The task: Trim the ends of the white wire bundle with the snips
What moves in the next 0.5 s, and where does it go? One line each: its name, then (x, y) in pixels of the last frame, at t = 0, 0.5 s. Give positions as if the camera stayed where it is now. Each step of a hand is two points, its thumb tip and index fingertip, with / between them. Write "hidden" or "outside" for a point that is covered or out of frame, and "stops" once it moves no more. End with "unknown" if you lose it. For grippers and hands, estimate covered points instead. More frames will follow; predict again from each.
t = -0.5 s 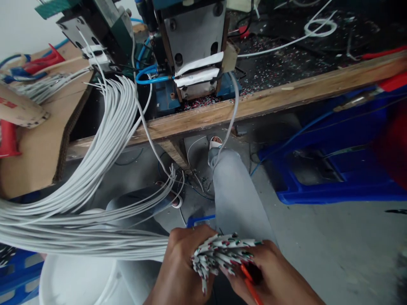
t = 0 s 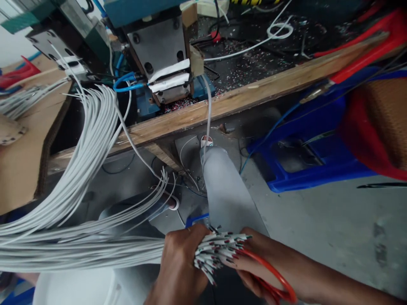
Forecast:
white wire bundle: (76, 250) (63, 249)
red-handled snips: (262, 273) (212, 239)
left hand: (205, 248)/(216, 253) (203, 237)/(206, 258)
right hand: (217, 255)/(250, 285) (194, 226)/(207, 234)

